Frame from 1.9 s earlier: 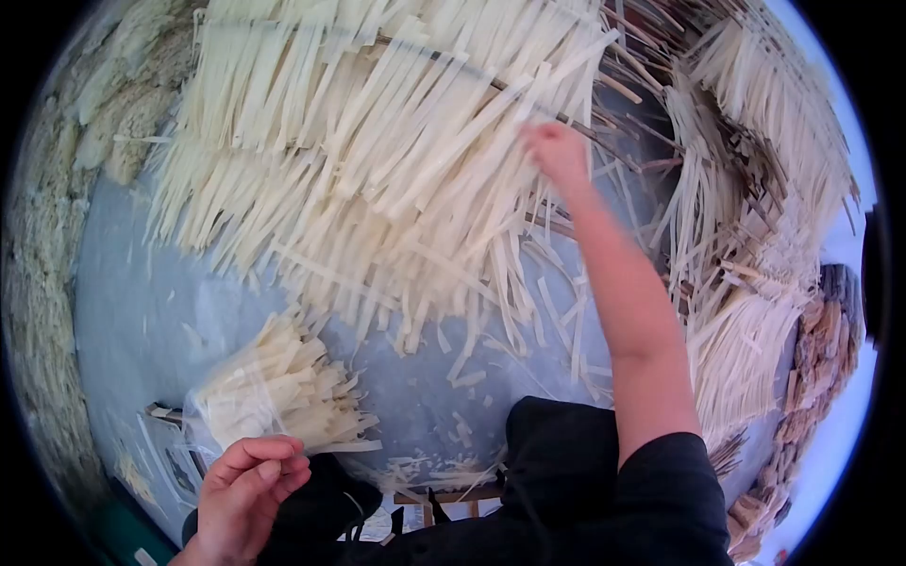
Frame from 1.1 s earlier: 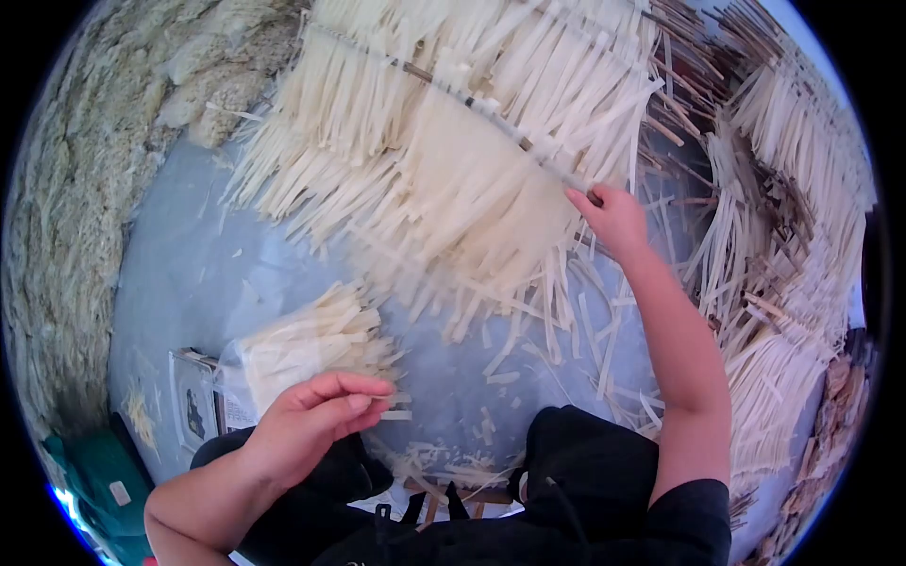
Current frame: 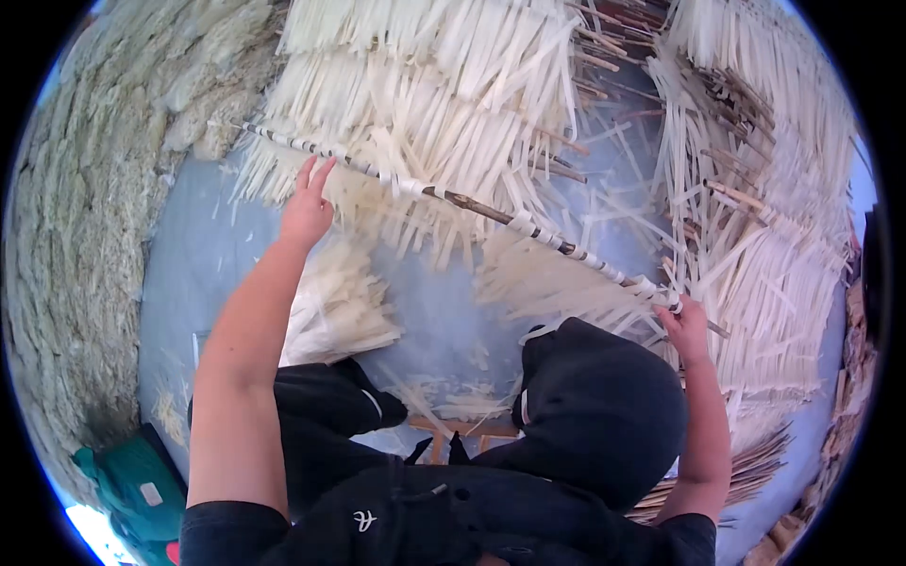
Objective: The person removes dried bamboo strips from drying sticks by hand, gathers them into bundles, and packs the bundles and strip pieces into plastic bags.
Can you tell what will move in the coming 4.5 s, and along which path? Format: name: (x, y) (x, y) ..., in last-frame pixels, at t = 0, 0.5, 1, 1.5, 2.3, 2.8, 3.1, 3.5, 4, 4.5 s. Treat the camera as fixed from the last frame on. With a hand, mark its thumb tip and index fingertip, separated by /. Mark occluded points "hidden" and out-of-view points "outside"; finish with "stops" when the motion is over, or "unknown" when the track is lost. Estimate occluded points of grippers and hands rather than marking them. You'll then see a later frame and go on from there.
wooden drying stick: (474, 207) (501, 224) (509, 231) (500, 236) (503, 232) (493, 228) (497, 216) (483, 213) (496, 207) (512, 224)
bunch of dried bamboo strips: (439, 219) (465, 233) (455, 231) (470, 238) (476, 247) (486, 247) (476, 233) (458, 234) (434, 211) (432, 229)
left hand: (321, 205)/(333, 166) (353, 188)/(345, 167) (374, 221)/(369, 202) (412, 227)/(410, 203) (443, 233)/(434, 209) (459, 234)/(452, 208) (418, 208)/(413, 193) (407, 182)/(400, 170) (550, 270)/(555, 267) (474, 296)/(472, 290)
right hand: (659, 310)/(666, 305) (631, 295)/(647, 290) (619, 268)/(639, 258) (631, 276)/(652, 262) (624, 279)/(651, 265) (594, 271)/(614, 256) (582, 260)/(600, 245) (560, 253)/(570, 260) (574, 256)/(593, 265) (588, 270)/(602, 296)

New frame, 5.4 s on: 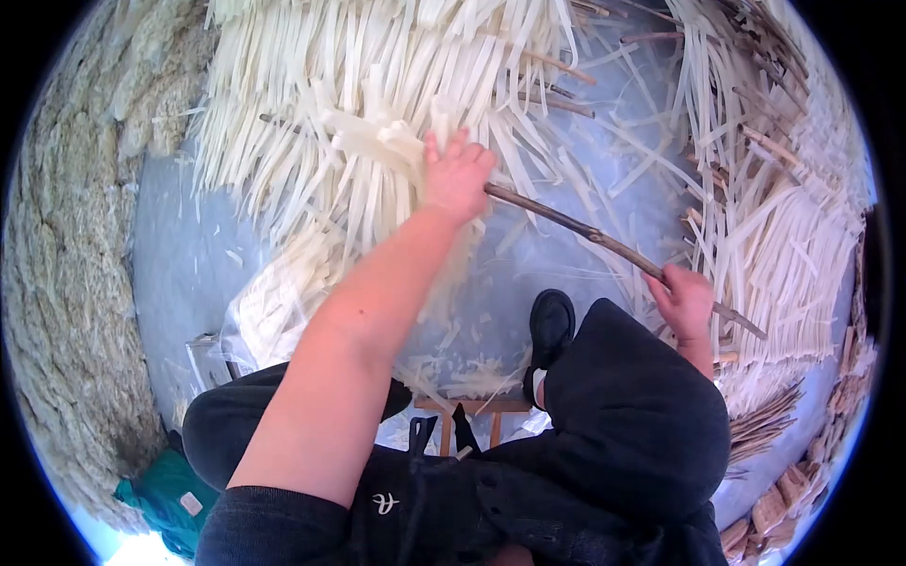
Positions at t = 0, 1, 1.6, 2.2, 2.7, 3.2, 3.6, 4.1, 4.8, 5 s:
wooden drying stick: (545, 212) (520, 291) (558, 232) (566, 240) (602, 242) (703, 168) (704, 194) (719, 347) hidden hidden
bunch of dried bamboo strips: (403, 170) (373, 236) (426, 160) (408, 160) (403, 163) (391, 189) stops
left hand: (479, 188)/(487, 161) (470, 277)/(490, 261) (512, 206)/(524, 192) (496, 200)/(499, 191) (484, 190)/(487, 181) (505, 208)/(511, 172) (553, 169)/(594, 108) outside/(633, 530) outside outside/(668, 562)
right hand: (649, 281)/(671, 288) (599, 322)/(585, 323) (603, 278)/(609, 278) (595, 270)/(603, 259) (718, 324)/(723, 315) (732, 333)/(740, 321) (747, 350)/(753, 339) (794, 426)/(798, 421) (740, 562)/(766, 535) outside/(714, 559)

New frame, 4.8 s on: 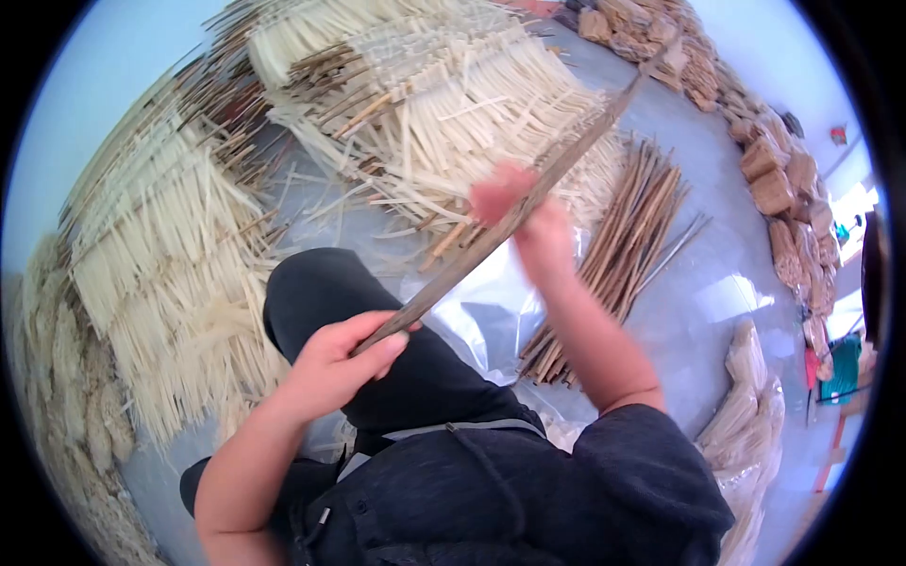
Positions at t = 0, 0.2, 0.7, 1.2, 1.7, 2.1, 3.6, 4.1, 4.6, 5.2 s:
wooden drying stick: (545, 181) (596, 173) (611, 252) hidden hidden hidden hidden hidden hidden hidden
bunch of dried bamboo strips: (234, 354) (234, 354) (234, 354) (234, 354) (234, 354) (238, 344) (142, 327) (124, 373) (229, 368) (288, 328)
left hand: (404, 345)/(414, 326) (487, 319)/(487, 297) (213, 320)/(219, 306) (153, 379)/(156, 370) (181, 369)/(186, 369) (205, 350)/(207, 350) (130, 310)/(135, 298) (111, 391)/(134, 370) (151, 424)/(155, 419) (257, 333)/(253, 331)
right hand: (513, 194)/(505, 164) (513, 268)/(511, 236) (539, 333)/(555, 325) (434, 192)/(436, 181) (206, 318)/(211, 291) (224, 325)/(230, 292) (123, 281)/(123, 266) (101, 331)/(99, 316) (219, 391)/(218, 384) (295, 314)/(301, 313)

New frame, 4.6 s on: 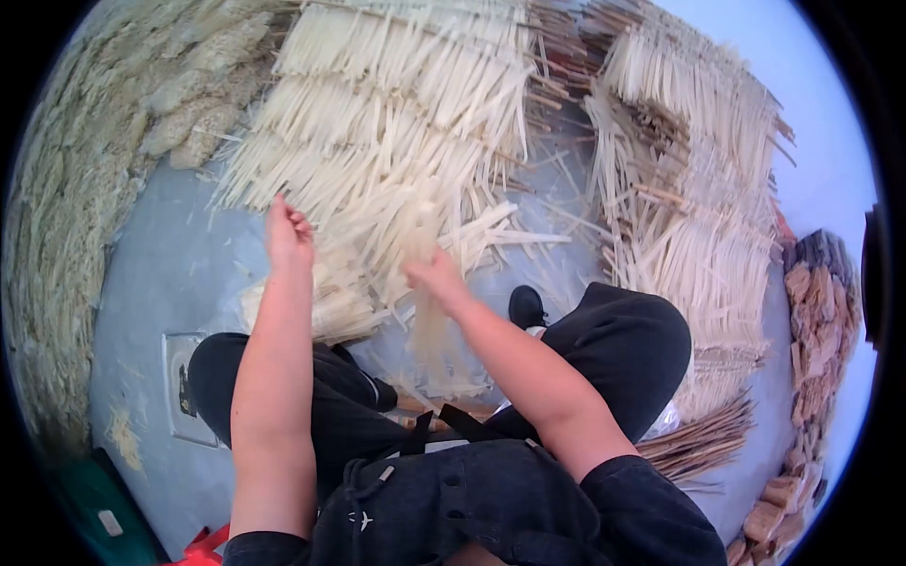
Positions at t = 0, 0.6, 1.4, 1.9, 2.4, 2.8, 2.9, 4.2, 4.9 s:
bunch of dried bamboo strips: (432, 255) (461, 262) (471, 266) (463, 265) (476, 286) (466, 303) (462, 310) stops
left hand: (277, 195)/(285, 196) (438, 237)/(434, 230) (435, 280)/(429, 278) (432, 254)/(432, 262) (478, 287)/(466, 274) (461, 307)/(455, 304) (454, 307)/(446, 313) (448, 314)/(445, 304) (456, 292)/(434, 297)
right hand: (404, 262)/(403, 254) (481, 259)/(483, 264) (496, 240)/(508, 240) (462, 276)/(449, 270) (474, 269)/(489, 278) (456, 295)/(472, 297) (459, 292)/(475, 296) (468, 261)/(461, 252) (460, 306)/(464, 308)

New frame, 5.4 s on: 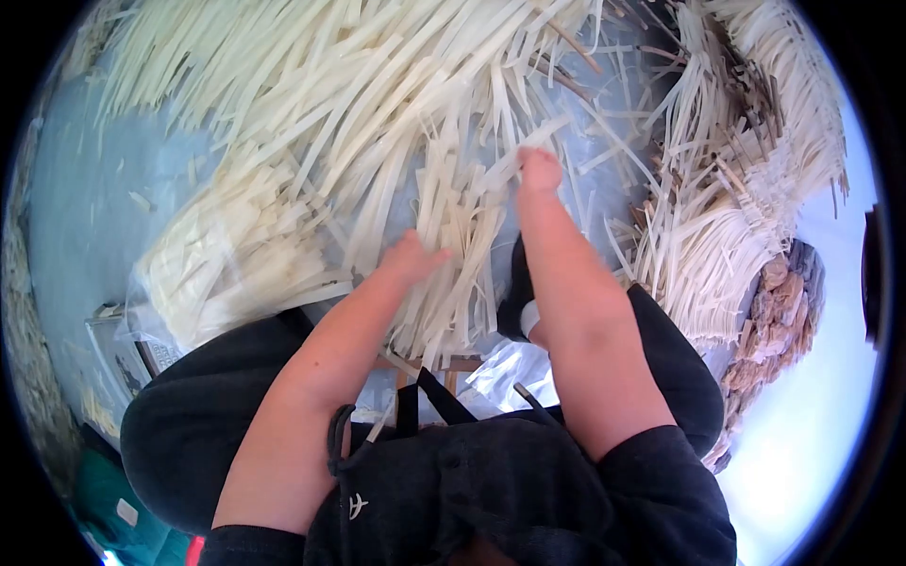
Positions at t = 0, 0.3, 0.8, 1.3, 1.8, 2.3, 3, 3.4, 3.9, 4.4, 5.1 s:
bunch of dried bamboo strips: (446, 248) (456, 253) (449, 261) (455, 262) (455, 264) (449, 280) (444, 475) (480, 456) (483, 466) (484, 486) (434, 408)
left hand: (450, 256)/(409, 240) (447, 252)/(409, 236) (443, 255)/(411, 237) (437, 252)/(412, 236) (455, 236)/(421, 222) (481, 284)/(452, 249) (467, 501)/(509, 399) (504, 461)/(546, 393) (507, 474)/(560, 409) (525, 484)/(558, 405) (440, 409)/(473, 371)
right hand: (515, 147)/(523, 147) (529, 204)/(534, 203) (446, 202)/(459, 189) (590, 138)/(581, 147) (484, 261)/(498, 251) (462, 294)/(450, 275) (627, 514)/(610, 439) (843, 324)/(794, 89) (723, 258)/(620, 175) (540, 470)/(462, 341) (617, 287)/(602, 231)

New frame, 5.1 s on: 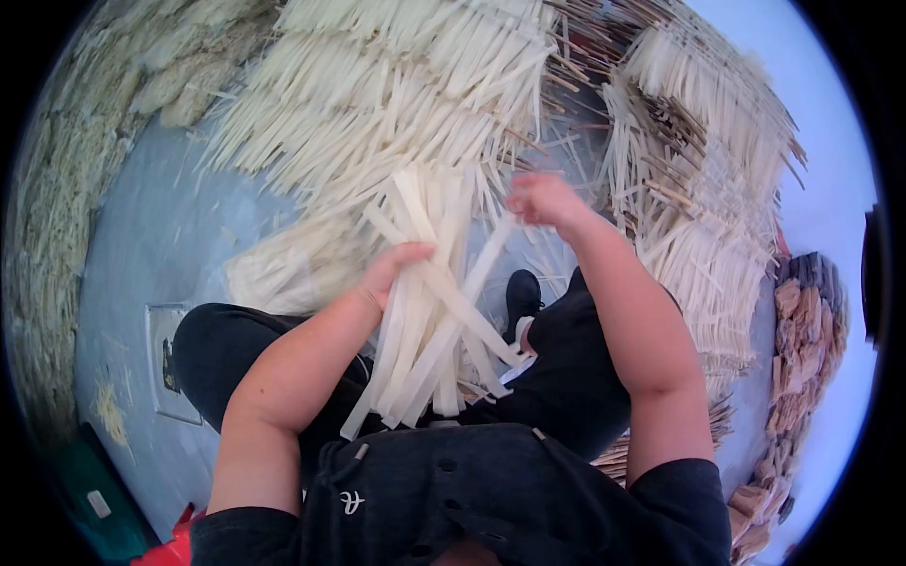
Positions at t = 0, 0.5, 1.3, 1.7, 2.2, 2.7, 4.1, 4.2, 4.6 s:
bunch of dried bamboo strips: (429, 290) (428, 270) (432, 242) (436, 240) (430, 242) (429, 232) (417, 231) (419, 231) (424, 235)
left hand: (427, 248)/(448, 251) (436, 239)/(447, 225) (424, 170)/(431, 171) (425, 195)/(437, 180) (402, 189)/(432, 179) (402, 177)/(425, 174) (399, 179)/(419, 178) (395, 178)/(412, 176) (406, 185)/(417, 178)
right hand: (510, 196)/(507, 187) (464, 193)/(455, 199) (423, 211)/(440, 159) (431, 194)/(442, 153) (429, 185)/(439, 181) (444, 177)/(454, 181) (438, 223)/(438, 208) (438, 226)/(443, 204) (437, 210)/(440, 198)

